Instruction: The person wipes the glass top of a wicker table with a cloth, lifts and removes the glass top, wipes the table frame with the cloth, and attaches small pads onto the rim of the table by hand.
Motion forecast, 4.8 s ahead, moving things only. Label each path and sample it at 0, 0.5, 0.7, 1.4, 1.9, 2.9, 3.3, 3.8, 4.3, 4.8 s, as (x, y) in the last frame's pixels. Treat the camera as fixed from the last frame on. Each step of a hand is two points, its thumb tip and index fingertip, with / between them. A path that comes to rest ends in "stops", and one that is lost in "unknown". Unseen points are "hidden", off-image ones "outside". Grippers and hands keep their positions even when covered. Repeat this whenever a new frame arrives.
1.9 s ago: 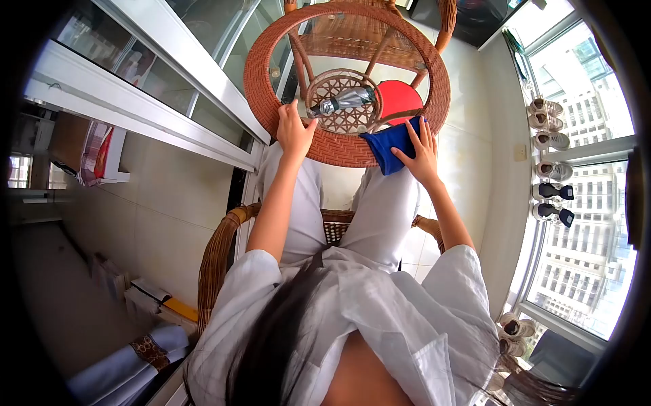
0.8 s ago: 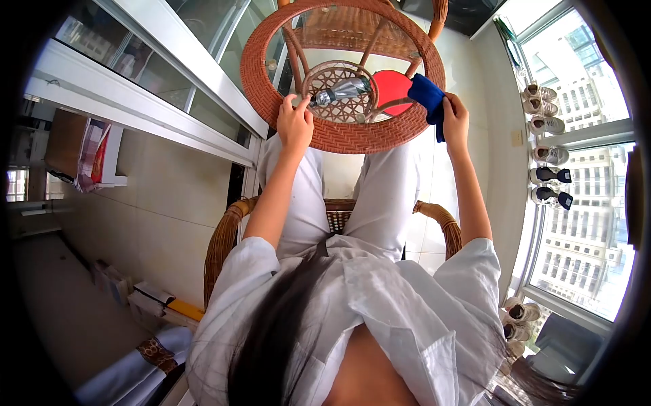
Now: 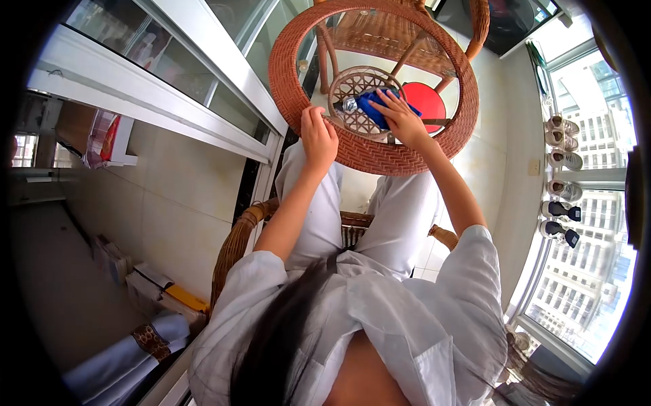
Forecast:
blue cloth: (382, 107) (379, 102) (368, 112) (337, 94) (349, 101) (340, 93) (332, 86) (333, 87) (323, 68) (330, 63)
right hand: (386, 117)/(370, 102) (358, 107)/(367, 100) (354, 121)/(348, 112) (321, 103)/(317, 99) (333, 115)/(329, 111) (320, 96)/(318, 93) (311, 86)/(308, 83) (313, 87)/(310, 84) (303, 58)/(304, 53) (318, 46)/(312, 41)

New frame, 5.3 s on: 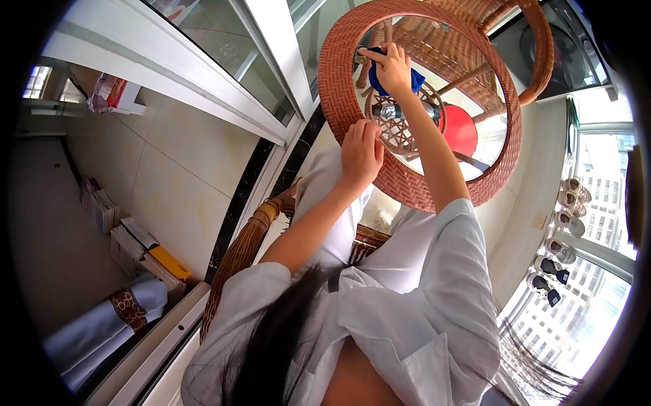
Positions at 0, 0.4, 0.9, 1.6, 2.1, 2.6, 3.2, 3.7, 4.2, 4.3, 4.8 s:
blue cloth: (393, 75) (390, 71) (387, 73) (389, 76) (390, 118) (390, 96) (388, 101) (394, 88) (387, 63) (389, 57) (393, 53)
right hand: (377, 59)/(362, 50) (366, 51)/(367, 45) (365, 54)/(369, 50) (368, 58)/(373, 52) (372, 118)/(366, 106) (380, 79)/(385, 72) (371, 85)/(363, 78) (380, 69)/(373, 63) (372, 49)/(368, 42) (376, 43)/(372, 36) (380, 46)/(372, 37)

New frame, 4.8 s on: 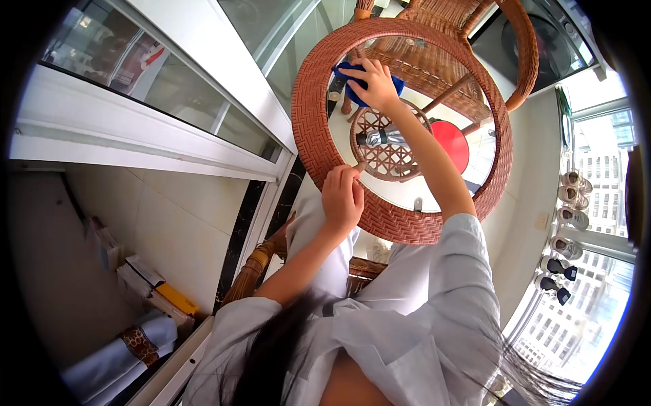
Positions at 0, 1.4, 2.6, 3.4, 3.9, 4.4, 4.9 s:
blue cloth: (366, 83) (368, 79) (360, 134) (374, 155) (366, 148) (364, 152) (362, 142)
left hand: (353, 181)/(356, 176) (358, 155)/(353, 138) (318, 152)/(314, 146) (331, 154)/(332, 148) stops
right hand: (353, 78)/(343, 70) (360, 71)/(347, 69) (341, 133)/(343, 113) (366, 157)/(350, 141) (353, 155)/(340, 142) (355, 161)/(343, 145) (347, 147)/(343, 138)

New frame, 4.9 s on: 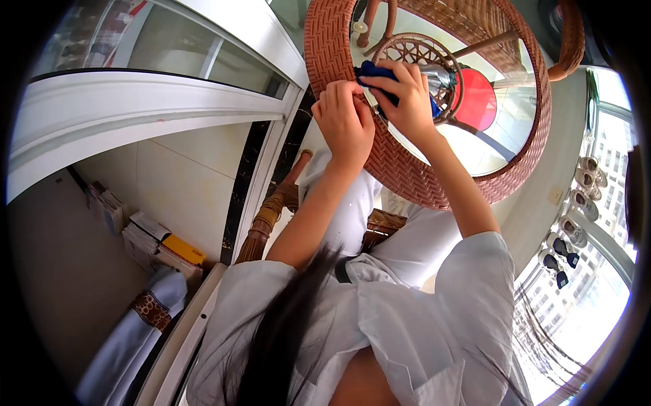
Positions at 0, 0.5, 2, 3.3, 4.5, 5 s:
blue cloth: (397, 87) (392, 81) (475, 155) (515, 147) (510, 157) (526, 80)
left hand: (357, 100)/(359, 91) (358, 99)/(360, 92) (380, 108)/(382, 100) unknown
right hand: (377, 91)/(373, 81) (374, 87)/(361, 65) (453, 167)/(462, 140) (506, 143)/(524, 128) (504, 155)/(518, 136) (520, 62)/(536, 63)

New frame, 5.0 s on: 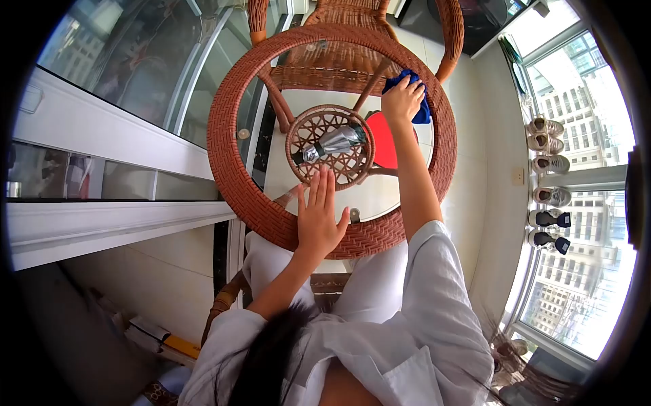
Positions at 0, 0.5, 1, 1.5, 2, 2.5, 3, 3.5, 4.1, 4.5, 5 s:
blue cloth: (408, 96) (344, 57) (263, 97) (363, 59) (326, 65) (354, 103) (310, 97) (389, 96) (369, 132) (385, 78) (291, 91)
right hand: (394, 84)/(411, 74) (326, 54)/(334, 38) (257, 106)/(242, 89) (342, 57)/(351, 40) (314, 71)/(308, 54) (343, 114)/(338, 91) (294, 113)/(291, 84) (366, 94)/(379, 72) (354, 142)/(352, 115) (363, 77)/(377, 57) (274, 104)/(273, 75)

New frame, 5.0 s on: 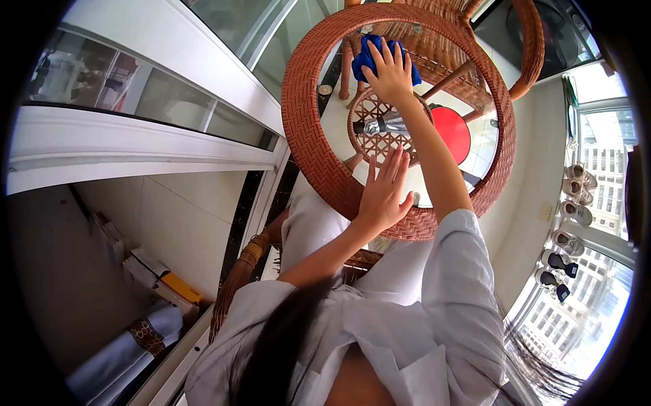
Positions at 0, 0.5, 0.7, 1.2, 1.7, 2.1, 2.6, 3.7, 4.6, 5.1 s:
blue cloth: (384, 62) (374, 146) (399, 173) (372, 115) (360, 143) (421, 195) (372, 115) (443, 210) (495, 185) (495, 185)
left hand: (410, 191)/(406, 153) (367, 178)/(361, 157) (329, 160)/(320, 138) (316, 143)/(298, 120) (316, 141)/(299, 118) (317, 139)/(302, 117) (318, 139)/(302, 116) (317, 142)/(302, 120) (336, 87)/(337, 69) (360, 36)/(363, 25)
right hand: (363, 69)/(369, 41) (374, 164)/(353, 148) (405, 175)/(386, 160) (354, 126)/(352, 100) (356, 159)/(336, 140) (433, 193)/(417, 178) (362, 137)/(346, 115) (446, 224)/(457, 204) (447, 116)/(454, 101) (371, 30)/(371, 27)

